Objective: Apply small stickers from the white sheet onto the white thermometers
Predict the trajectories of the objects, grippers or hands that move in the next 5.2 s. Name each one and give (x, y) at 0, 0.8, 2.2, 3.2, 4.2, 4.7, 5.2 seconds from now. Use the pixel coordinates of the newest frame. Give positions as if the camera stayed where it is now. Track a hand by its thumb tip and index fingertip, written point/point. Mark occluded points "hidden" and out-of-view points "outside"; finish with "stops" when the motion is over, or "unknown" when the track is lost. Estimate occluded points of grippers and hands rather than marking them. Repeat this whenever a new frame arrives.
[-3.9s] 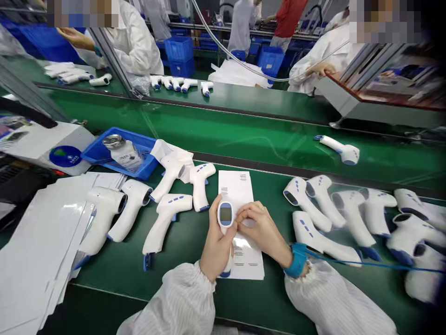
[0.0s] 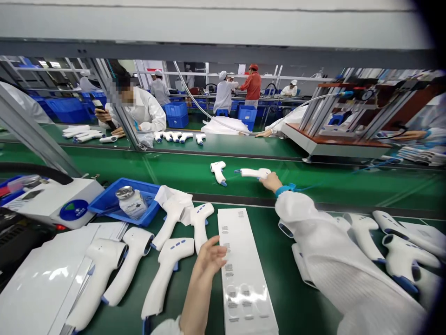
white and blue thermometer: (256, 174) (233, 264) (231, 264) (236, 263) stops
left hand: (216, 250)/(218, 236) (238, 248)/(221, 228) (242, 254)/(225, 232) (246, 266)/(229, 230) (245, 262)/(228, 231) (237, 256)/(227, 233) (237, 253)/(226, 232)
right hand: (258, 178)/(261, 174) (242, 212)/(241, 209) (253, 242)/(251, 249) (240, 244)/(241, 247) (241, 242)/(240, 244) (240, 241)/(240, 244) (231, 248)/(231, 237)

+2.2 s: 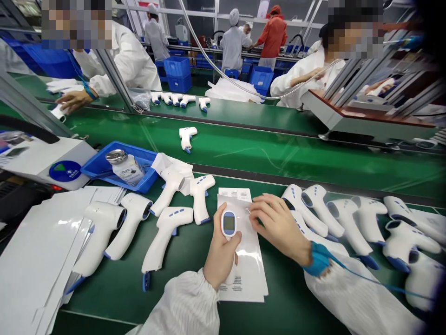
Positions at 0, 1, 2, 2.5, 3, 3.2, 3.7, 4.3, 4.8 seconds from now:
white and blue thermometer: (229, 236) (234, 236) (234, 237) (234, 238) (235, 237) (234, 239) (237, 240) (225, 227) (244, 132)
left hand: (241, 227)/(224, 205) (244, 237)/(229, 203) (243, 235)/(228, 204) (235, 228)/(227, 205) (236, 225)/(226, 204) (236, 230)/(226, 205) (244, 254)/(226, 202) (232, 235)/(212, 191) (254, 273)/(257, 245)
right hand: (253, 216)/(250, 222) (240, 218)/(241, 221) (241, 216)/(240, 218) (240, 215)/(240, 218) (230, 221)/(230, 211) (234, 209)/(230, 211) (235, 237)/(228, 206) (232, 241)/(227, 218) (271, 144)/(276, 143)

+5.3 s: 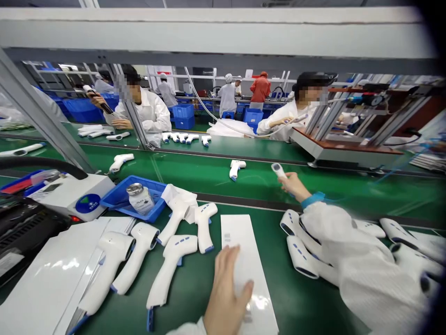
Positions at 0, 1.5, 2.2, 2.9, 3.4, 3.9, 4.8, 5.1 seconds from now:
white and blue thermometer: (281, 174) (237, 311) (241, 312) (243, 310) (242, 311) (242, 307) (238, 303) (233, 297)
left hand: (247, 276)/(239, 247) (241, 282)/(228, 249) (245, 284)/(235, 250) (247, 286)/(234, 250) (245, 288)/(235, 251) (238, 279)/(233, 251) (242, 289)/(230, 250) (256, 303)/(222, 247)
right hand: (272, 184)/(275, 180) (250, 313)/(251, 322) (242, 266)/(244, 271) (242, 263)/(242, 267) (242, 263)/(242, 267) (241, 262)/(242, 267) (237, 257)/(237, 263) (229, 300)/(232, 255)

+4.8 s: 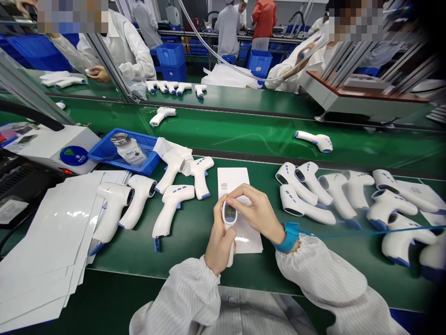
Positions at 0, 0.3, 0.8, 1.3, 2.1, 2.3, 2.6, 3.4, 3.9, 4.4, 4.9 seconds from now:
white and blue thermometer: (230, 226) (226, 222) (144, 105) stops
white and blue thermometer: (316, 140) (316, 140) (316, 140) (276, 124) (209, 230) (210, 229) (212, 228) (237, 234) (237, 233) (237, 232) (235, 230)
left hand: (235, 222)/(225, 195) (247, 230)/(217, 193) (235, 229)/(239, 213) (217, 200)/(213, 186) (221, 213)/(205, 195) (222, 213)/(207, 194) (223, 212)/(209, 192) (242, 227)/(230, 198) (242, 225)/(227, 199) (237, 222)/(226, 200) (236, 223)/(227, 201)
right hand: (231, 199)/(231, 203) (223, 229)/(227, 199) unknown

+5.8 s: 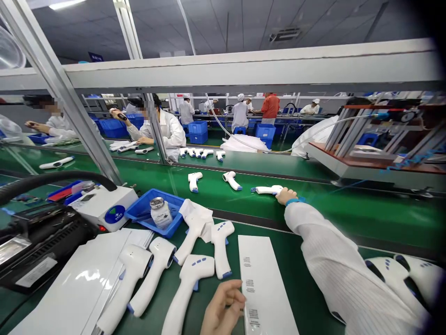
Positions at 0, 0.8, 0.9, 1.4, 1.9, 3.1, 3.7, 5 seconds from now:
white and blue thermometer: (270, 190) (240, 317) (243, 315) (244, 313) outside (277, 334) outside hidden
left hand: (234, 294)/(239, 286) (248, 296)/(224, 264) (250, 293)/(229, 261) (253, 294)/(231, 258) (282, 325)/(257, 276) (270, 314)/(255, 276) (276, 326)/(256, 276) unknown
right hand: (273, 190)/(277, 187) (264, 312)/(258, 314) (261, 309)/(256, 312) outside (274, 297)/(276, 304) (271, 293)/(273, 299) (271, 293)/(274, 300) (272, 284)/(274, 291)

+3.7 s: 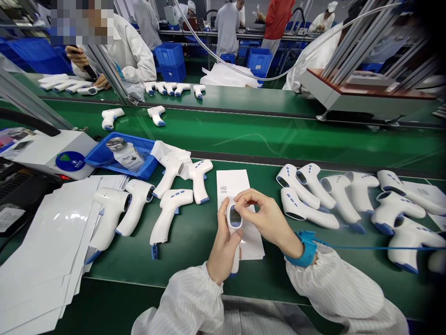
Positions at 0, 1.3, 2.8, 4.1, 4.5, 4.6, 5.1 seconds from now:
white and blue thermometer: (234, 232) hidden (202, 120) stops
white and blue thermometer: (199, 178) (199, 178) (205, 215) hidden (232, 230) stops
right hand: (237, 207)/(239, 211) (239, 201)/(240, 206) (235, 208)/(231, 210) (240, 218)/(241, 222) (236, 207)/(236, 211) stops

